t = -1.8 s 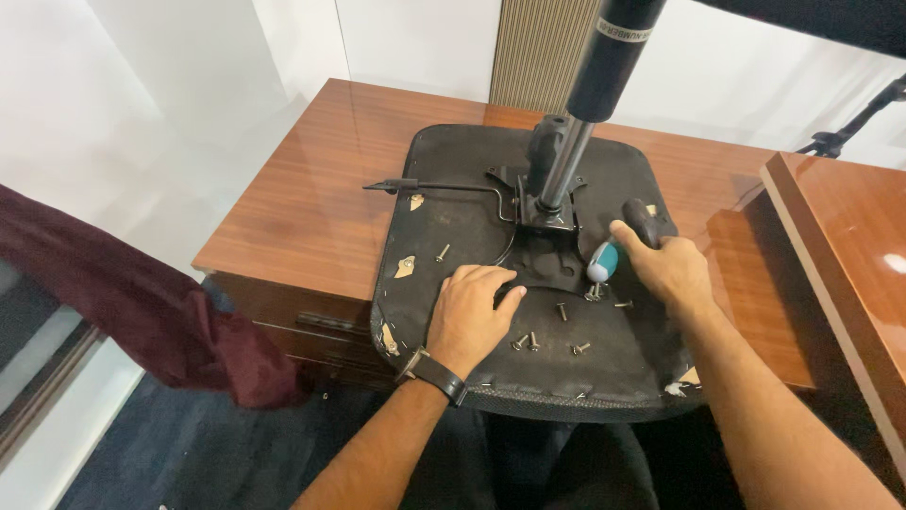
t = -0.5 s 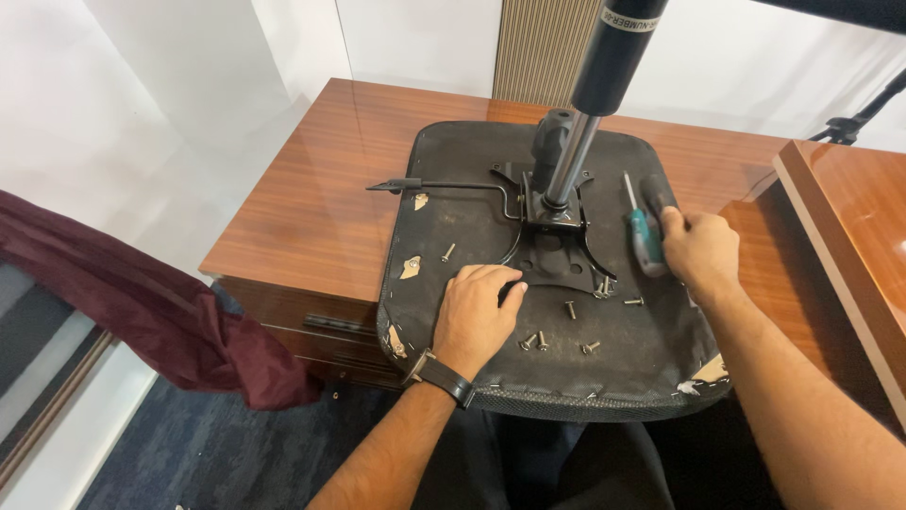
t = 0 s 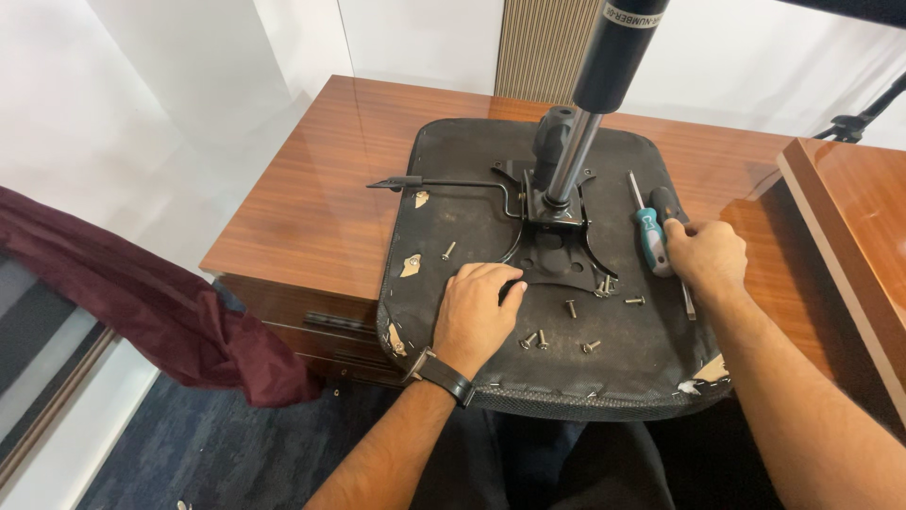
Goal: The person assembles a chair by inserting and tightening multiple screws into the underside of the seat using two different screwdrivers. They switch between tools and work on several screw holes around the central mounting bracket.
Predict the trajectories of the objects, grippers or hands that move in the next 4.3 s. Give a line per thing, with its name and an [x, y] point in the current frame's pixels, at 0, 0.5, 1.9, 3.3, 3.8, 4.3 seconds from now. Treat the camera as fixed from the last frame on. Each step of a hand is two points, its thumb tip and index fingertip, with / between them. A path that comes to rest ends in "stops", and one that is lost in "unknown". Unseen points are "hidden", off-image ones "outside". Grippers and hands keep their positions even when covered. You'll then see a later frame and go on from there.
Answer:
silver metal screw: [602, 292] [602, 292] [600, 298] [619, 284] [611, 282] [610, 281]
left hand: [522, 286]/[518, 276] [511, 282]/[508, 265] [512, 281]/[508, 273] [598, 291]/[588, 289] stops
right hand: [670, 224]/[679, 236] [634, 261]/[626, 246] [603, 311]/[601, 286] [630, 283]/[621, 278] [616, 279]/[611, 287] [611, 277]/[621, 277]

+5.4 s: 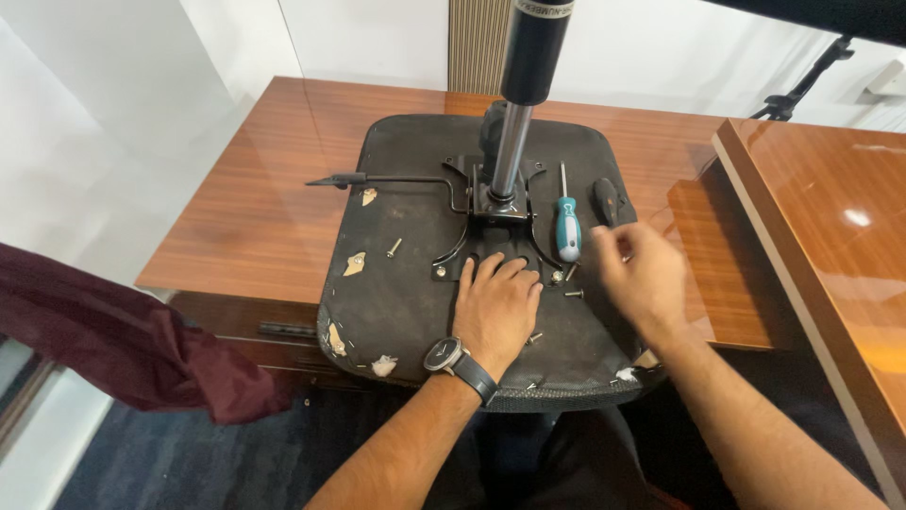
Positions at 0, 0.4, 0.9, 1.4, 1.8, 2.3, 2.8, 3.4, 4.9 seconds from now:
teal-handled screwdriver: [568, 215] [568, 215] [568, 215] [583, 192] [651, 192] [625, 212] [621, 208] [617, 211] [580, 206]
black-handled screwdriver: [612, 221] [614, 237] [623, 236] stops
left hand: [538, 286]/[533, 274] [544, 292]/[528, 277] [549, 295]/[541, 271] [554, 301]/[550, 267] [556, 293]/[536, 268] [560, 288]/[553, 266] [558, 278]/[554, 268] [562, 278]/[553, 270] [555, 273]/[553, 264]
right hand: [594, 238]/[611, 243] [611, 230]/[628, 248] [592, 200]/[620, 200] [601, 202]/[626, 190] [693, 156]/[688, 151] [641, 178]/[650, 160] [629, 182]/[645, 161] [623, 185]/[641, 160] [563, 227]/[571, 211]

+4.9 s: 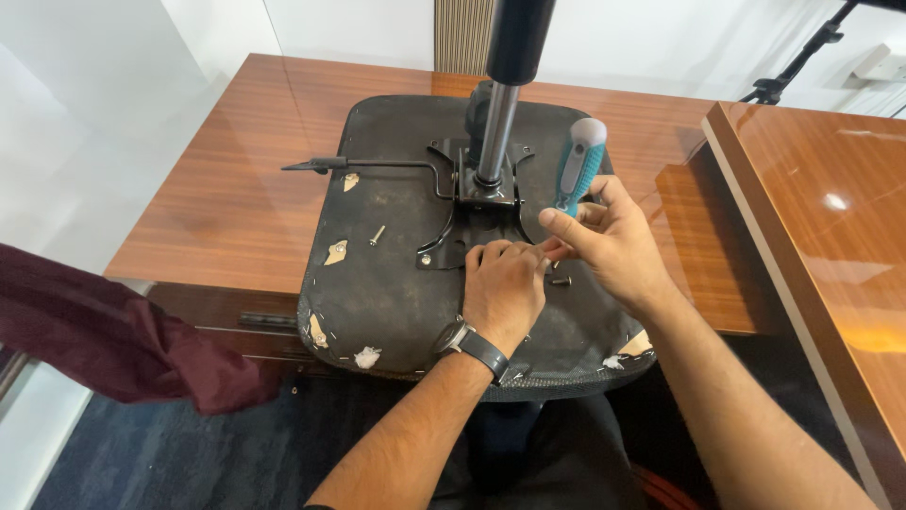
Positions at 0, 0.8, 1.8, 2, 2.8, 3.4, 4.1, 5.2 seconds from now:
teal-handled screwdriver: [571, 191] [577, 195] [597, 194] [602, 192] [603, 189] [575, 217] [563, 214] [563, 214]
black-handled screwdriver: [615, 223] [615, 223] [615, 223] [615, 223] [615, 223] [615, 223] [633, 221] [607, 193]
right hand: [553, 214]/[561, 197] [558, 235]/[546, 231] [561, 237]/[554, 232] [564, 238]/[551, 230] [567, 227]/[565, 222] [567, 246]/[577, 244] [621, 227]/[619, 232] [565, 224]/[573, 216]

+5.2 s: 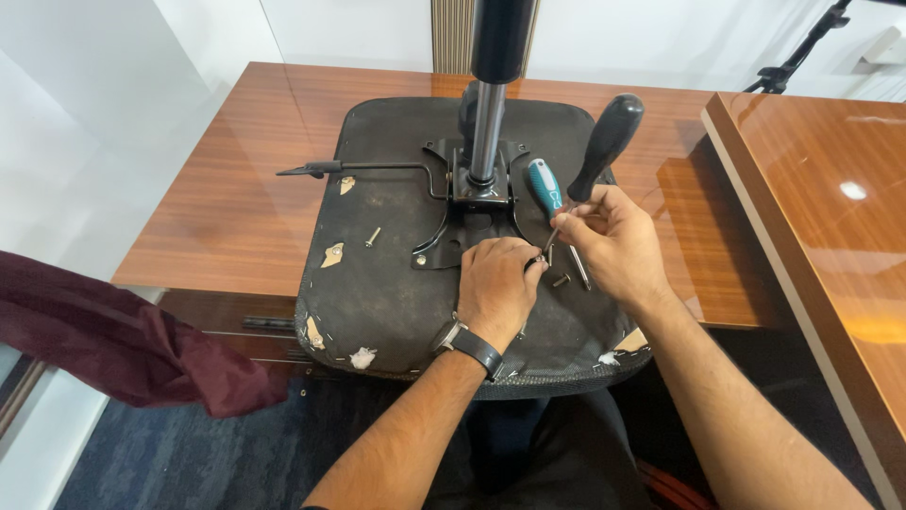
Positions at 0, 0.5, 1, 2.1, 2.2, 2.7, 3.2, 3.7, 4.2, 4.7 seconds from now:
black-handled screwdriver: [583, 184] [577, 186] [572, 195] [550, 200] [557, 203] [592, 200] [585, 198] [571, 200] [565, 202] [556, 218]
right hand: [561, 219]/[569, 211] [558, 220]/[568, 211] [552, 229]/[557, 234] [576, 177]/[582, 120] [574, 173]/[603, 132] [598, 162]/[624, 101] [612, 164]/[614, 113] [603, 166]/[593, 100] [563, 160]/[607, 130] [565, 188]/[568, 143]

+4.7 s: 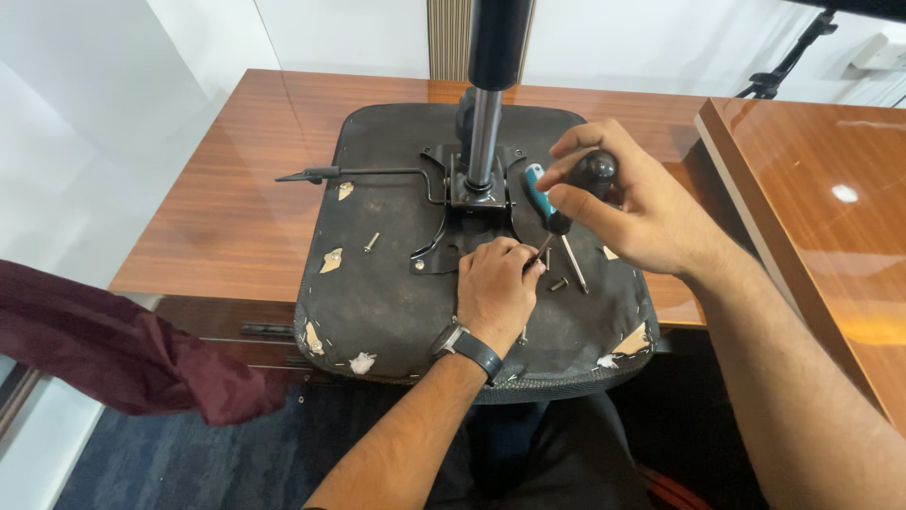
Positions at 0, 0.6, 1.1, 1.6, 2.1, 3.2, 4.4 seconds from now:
right hand: [563, 192]/[567, 148] [602, 131]/[589, 124] [599, 152]/[575, 140] [570, 162]/[585, 121] [583, 165]/[568, 132] [582, 146]/[637, 129] [596, 151]/[641, 155]

